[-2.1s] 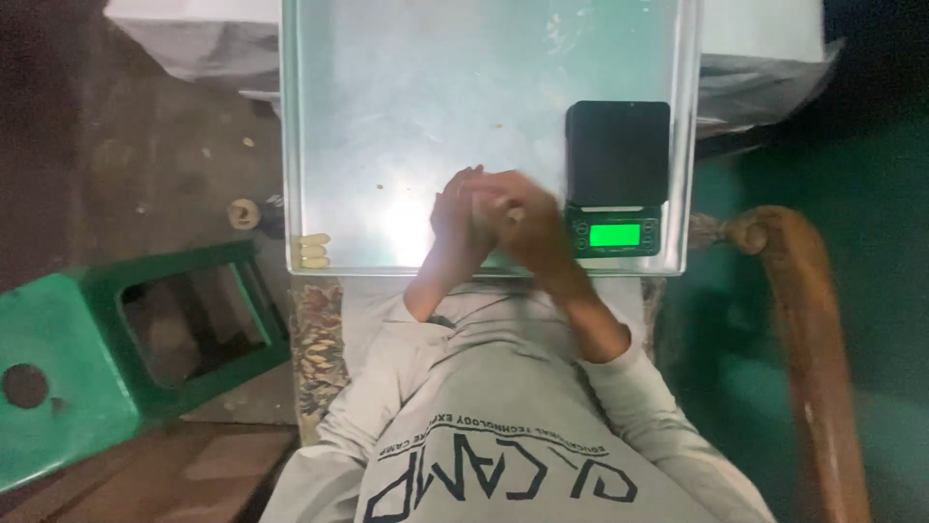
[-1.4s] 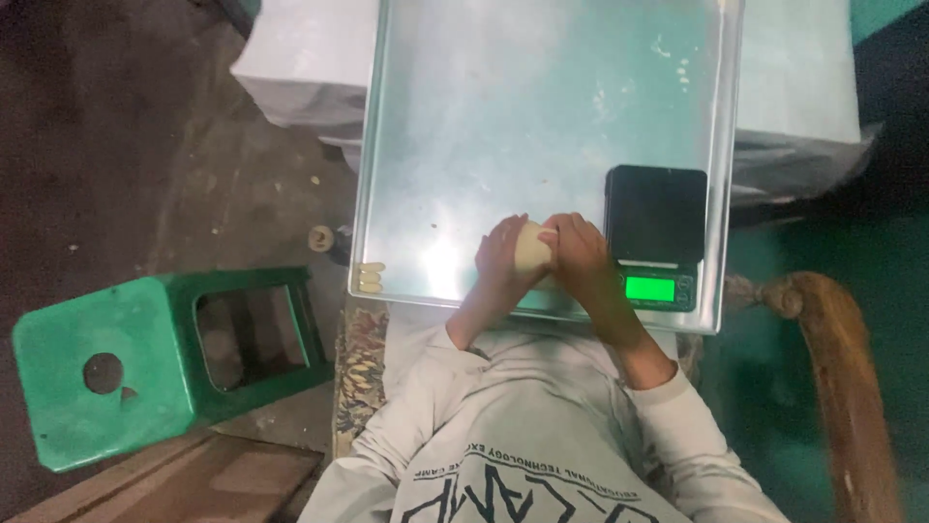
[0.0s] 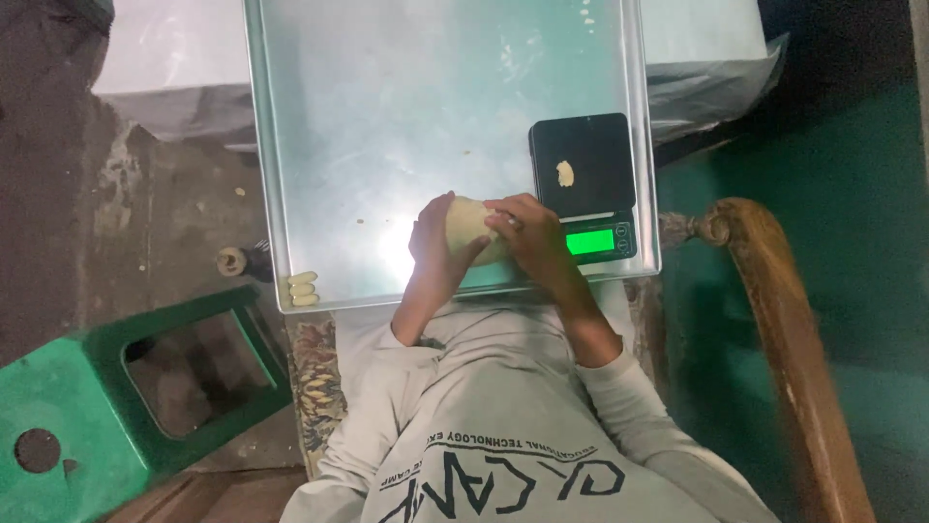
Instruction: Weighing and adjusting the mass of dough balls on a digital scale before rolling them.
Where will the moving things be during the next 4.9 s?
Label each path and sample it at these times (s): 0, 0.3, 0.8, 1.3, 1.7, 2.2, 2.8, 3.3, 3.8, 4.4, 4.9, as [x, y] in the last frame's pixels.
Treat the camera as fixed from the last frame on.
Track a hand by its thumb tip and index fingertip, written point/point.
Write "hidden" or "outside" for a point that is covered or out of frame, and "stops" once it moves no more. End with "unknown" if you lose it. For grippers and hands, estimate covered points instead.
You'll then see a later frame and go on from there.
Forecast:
right hand: [489, 218]/[485, 207] [497, 204]/[491, 208] [521, 205]/[515, 208] [564, 176]/[566, 172] [563, 174]/[560, 170] [499, 223]/[500, 210] [496, 216]/[498, 218] [542, 210]/[541, 208] [568, 176]/[566, 173] [497, 234]/[496, 221] [497, 233]/[502, 228]

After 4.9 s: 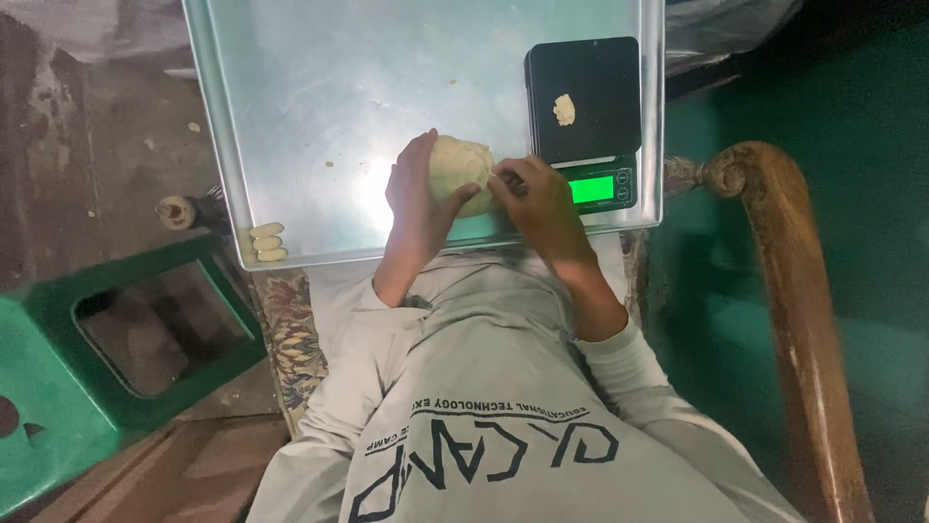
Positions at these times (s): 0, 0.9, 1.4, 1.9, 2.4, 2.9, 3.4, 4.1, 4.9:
small piece of dough: [565, 109] [565, 109] [565, 109] [565, 109] [565, 109] [565, 109] [563, 105] [509, 146] [466, 193]
left hand: [474, 186]/[432, 135] [474, 187]/[431, 134] [473, 185]/[432, 134] [475, 188]/[432, 135] [474, 186]/[432, 133] [475, 186]/[432, 134] [475, 183]/[431, 133] [479, 187]/[442, 134] [480, 202]/[470, 188]
right hand: [486, 181]/[492, 175] [578, 112]/[574, 110] [589, 124]/[571, 104] [501, 174]/[502, 168] [493, 185]/[496, 181] [506, 181]/[509, 178] [572, 111]/[570, 113] [504, 152]/[508, 136] [481, 174]/[470, 181]

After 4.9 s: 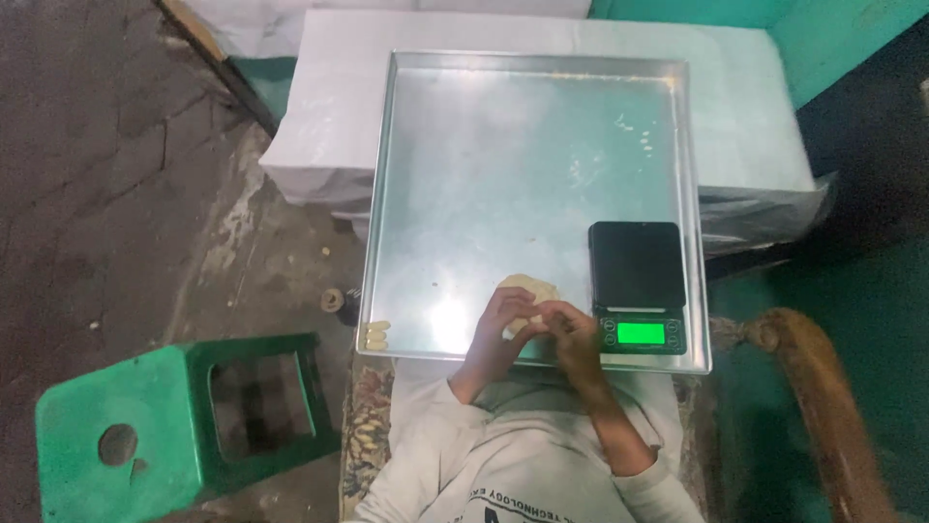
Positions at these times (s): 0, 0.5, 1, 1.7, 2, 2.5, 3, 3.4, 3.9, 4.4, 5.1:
left hand: [547, 326]/[540, 313] [529, 308]/[523, 289] [550, 324]/[550, 303] [538, 321]/[552, 301] [533, 318]/[540, 318] [531, 317]/[537, 315] [534, 324]/[537, 317] [541, 331]/[540, 314] [534, 328]/[537, 317] [546, 338]/[542, 313] [534, 325]/[536, 313]
right hand: [548, 306]/[539, 312] [532, 320]/[532, 311] [547, 308]/[536, 316] [547, 308]/[530, 319] [539, 317]/[522, 319] [538, 314]/[526, 321] [536, 317]/[524, 323] [543, 317]/[532, 329] [533, 320]/[525, 327] [538, 314]/[535, 335] [539, 312]/[529, 326]

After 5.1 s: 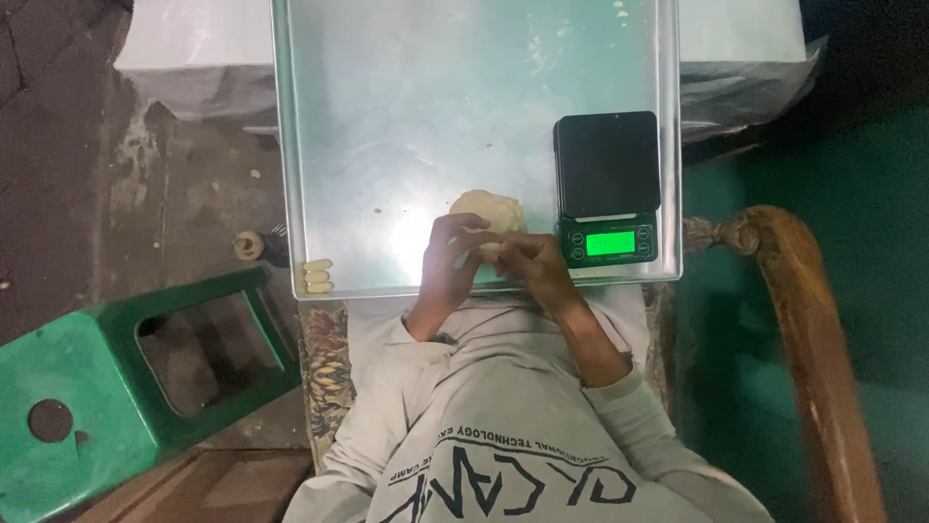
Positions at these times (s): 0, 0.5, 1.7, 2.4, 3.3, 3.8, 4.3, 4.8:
small piece of dough: [489, 250] [490, 238] [500, 246] [498, 252] [501, 266] [509, 261] [514, 260] hidden
left hand: [495, 250]/[497, 236] [490, 242]/[498, 223] [506, 249]/[506, 241] [499, 257]/[500, 239] [504, 263]/[506, 250] [506, 262]/[508, 249] [506, 260]/[508, 249] [508, 268]/[515, 260]
right hand: [500, 236]/[490, 251] [505, 232]/[488, 241] [508, 233]/[506, 253] [505, 245]/[494, 253] [501, 261]/[497, 262] [502, 261]/[496, 259] [500, 264]/[497, 256] [500, 273]/[496, 263]

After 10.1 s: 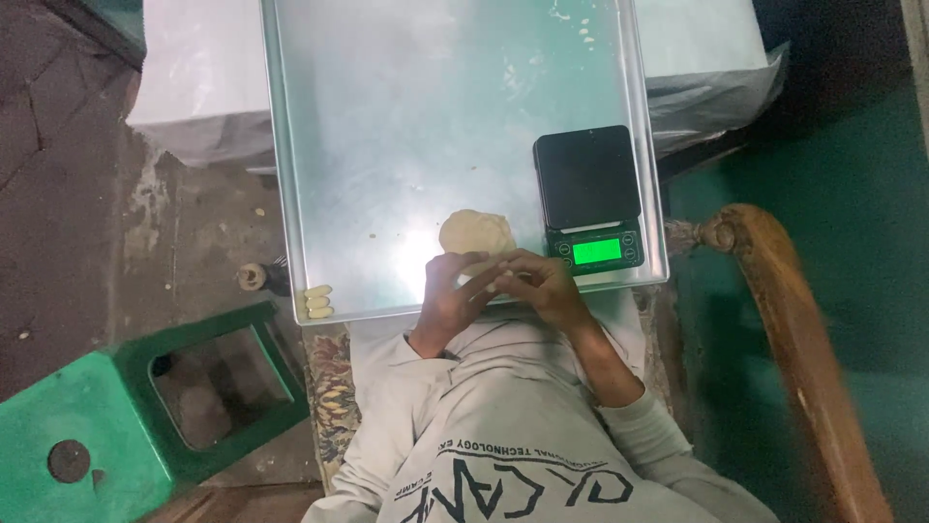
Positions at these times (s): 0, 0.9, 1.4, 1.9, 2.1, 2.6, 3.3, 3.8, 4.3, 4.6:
small piece of dough: hidden [484, 207] [335, 257] [316, 285] stops
left hand: [501, 286]/[502, 268] [486, 248]/[462, 212] [491, 242]/[469, 212] [486, 243]/[463, 212] [490, 244]/[466, 211] [479, 242]/[459, 210] stops
right hand: [496, 282]/[496, 277] [477, 218]/[475, 217] [343, 264]/[332, 256] [323, 284]/[316, 280] [338, 268]/[326, 258] [487, 257]/[495, 224] [504, 242]/[503, 232] [497, 258]/[498, 237] [505, 244]/[509, 236] [513, 257]/[519, 245]

